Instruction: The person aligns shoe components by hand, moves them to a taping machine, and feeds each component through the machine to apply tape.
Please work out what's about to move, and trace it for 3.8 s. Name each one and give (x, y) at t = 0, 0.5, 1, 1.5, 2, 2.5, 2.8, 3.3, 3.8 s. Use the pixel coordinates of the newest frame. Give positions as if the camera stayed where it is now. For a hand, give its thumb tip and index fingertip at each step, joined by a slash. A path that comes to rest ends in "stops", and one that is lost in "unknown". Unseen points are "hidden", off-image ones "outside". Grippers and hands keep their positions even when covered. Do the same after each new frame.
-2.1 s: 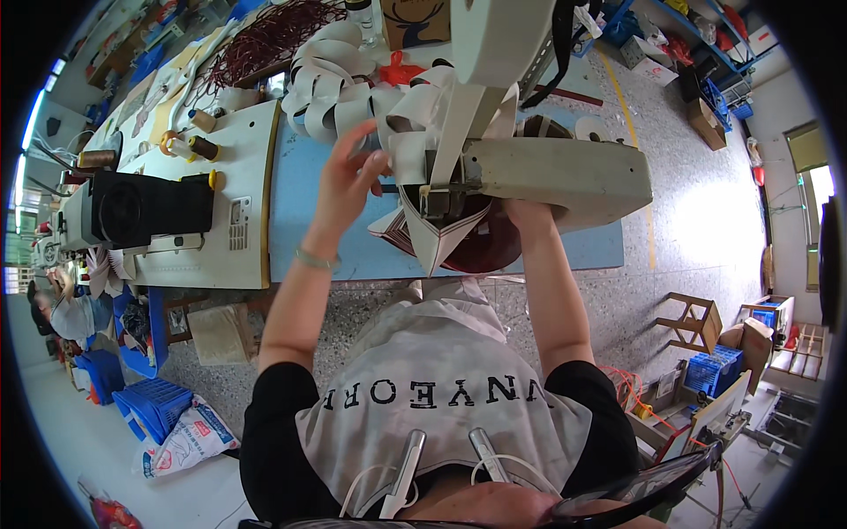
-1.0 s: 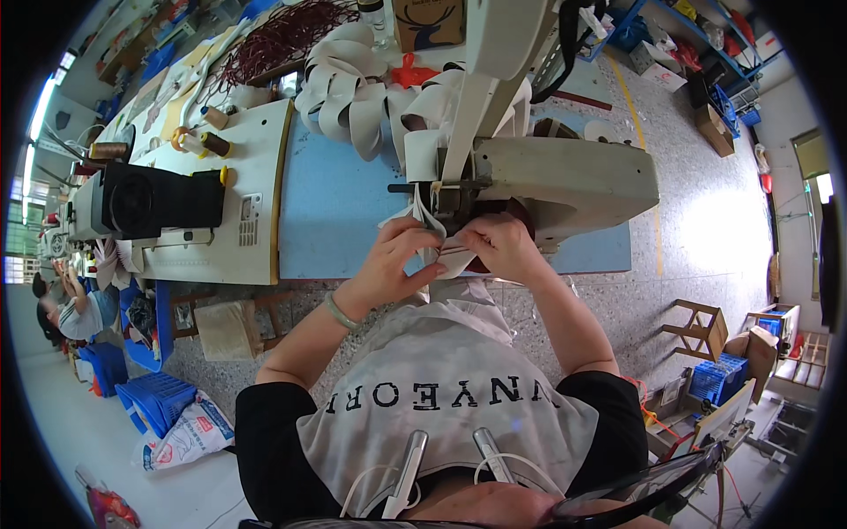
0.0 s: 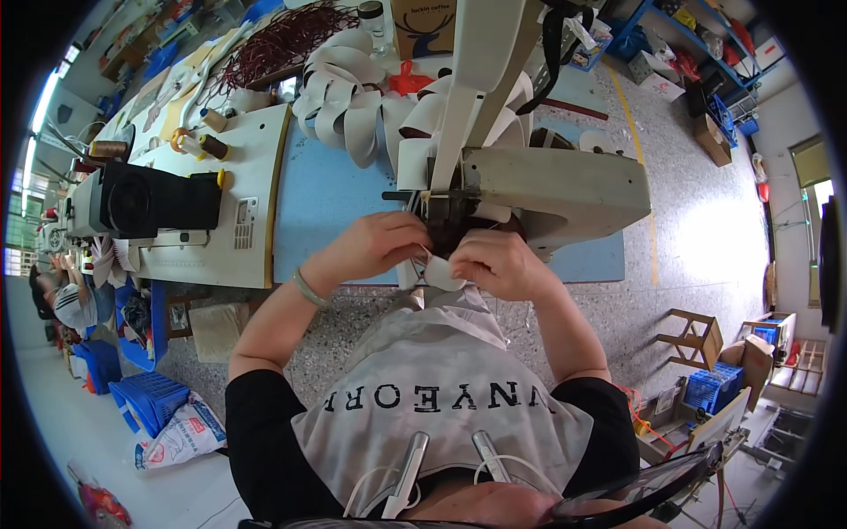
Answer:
stack of maroon and white shoe components: (426, 249) (451, 257) (451, 257) (429, 256) (426, 269) (431, 271) (455, 265) stops
white-backed shoe component: (434, 268) (441, 237) (441, 208) (418, 161) stops
white-backed shoe component: hidden hidden hidden (424, 253) (419, 269) (433, 263) (430, 273) (435, 250) (435, 229)
left hand: (416, 253)/(424, 244) (410, 229)/(406, 220) (411, 174)/(411, 182) (430, 262)/(412, 215) (432, 284)/(421, 242) (423, 280)/(418, 265) (402, 266)/(404, 248) (402, 235)/(399, 223) (414, 213)/(410, 215)
right hand: (457, 274)/(459, 263) (476, 232)/(479, 222) (489, 193)/(495, 168) (468, 236)/(475, 223) (449, 269)/(450, 265) (452, 245)/(458, 250) (466, 254)/(467, 255) (473, 247)/(479, 232) (486, 219)/(486, 195)

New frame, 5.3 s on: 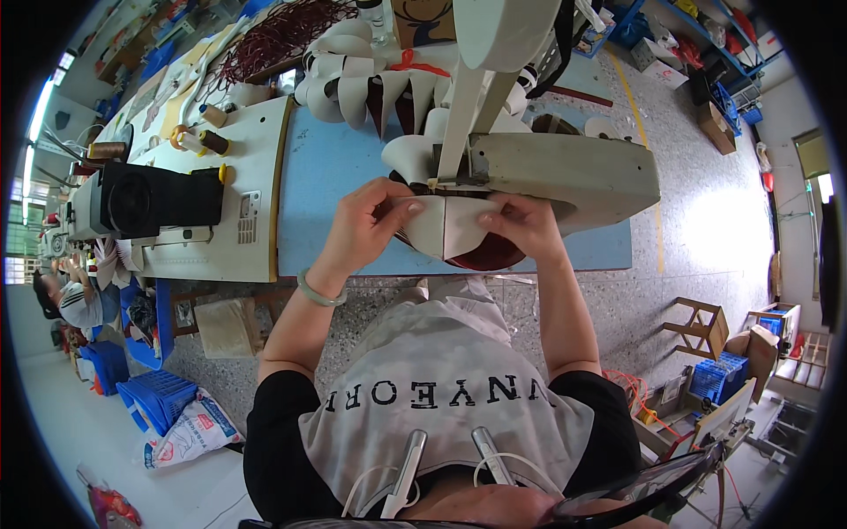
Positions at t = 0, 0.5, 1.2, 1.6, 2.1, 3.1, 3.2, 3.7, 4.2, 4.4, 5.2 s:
stack of maroon and white shoe components: (466, 259) (466, 259) (429, 242) (432, 241) (434, 240) (421, 246) (426, 244) (438, 251) stops
white-backed shoe component: (445, 225) (439, 207) (415, 164) (415, 164) (415, 164) (415, 164) (415, 164) (415, 164) (415, 164) (415, 164) hidden
white-backed shoe component: hidden hidden hidden hidden hidden (443, 255) (438, 268) (441, 239) (444, 212) (440, 195) (431, 168)
left hand: (415, 208)/(410, 202) (410, 185)/(408, 185) (403, 218)/(395, 202) (418, 236)/(402, 224) (415, 233)/(409, 224) (417, 270)/(408, 241) (404, 248)/(406, 225) (408, 219)/(410, 218) (415, 188)/(412, 188) (408, 169)/(409, 172) (429, 145)/(450, 138)
right hand: (480, 221)/(482, 207) (483, 189)/(485, 168) (436, 248)/(441, 242) (444, 239)/(444, 240) (450, 243)/(450, 238) (473, 259)/(477, 258) (463, 271)/(466, 269) (475, 228)/(480, 225) (482, 195)/(490, 162) (513, 160)/(506, 141) (509, 220)/(506, 215)

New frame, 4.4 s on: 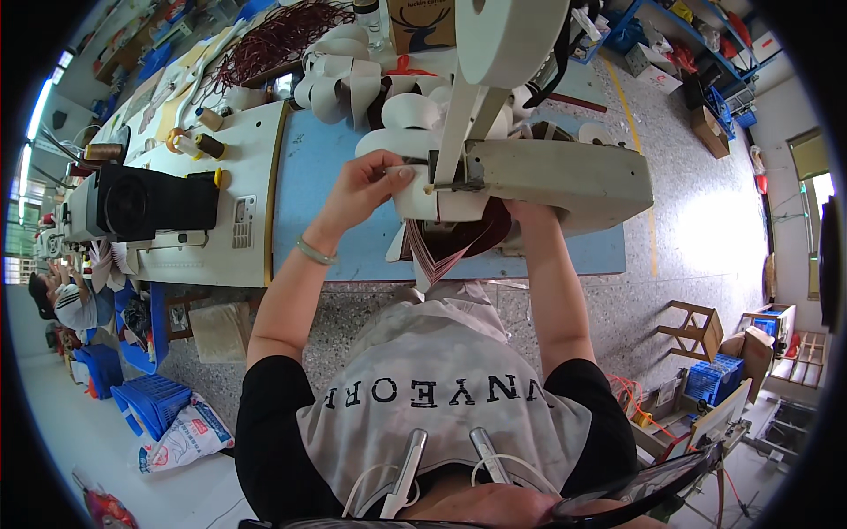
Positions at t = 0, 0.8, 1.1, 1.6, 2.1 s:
white-backed shoe component: (437, 198) (428, 172) (428, 172) (422, 174) (427, 162)
chain of taped white shoe components: (408, 106) (414, 89) (420, 87) (419, 88) (418, 79)
left hand: (406, 172)/(406, 175) (427, 149)/(448, 142) (439, 146)/(459, 135) (437, 150)/(454, 137) (429, 121)/(436, 113)
right hand: (509, 164)/(503, 145) (505, 223)/(502, 218) (514, 214)/(512, 205) (467, 157)/(439, 145) (452, 142)/(440, 136)

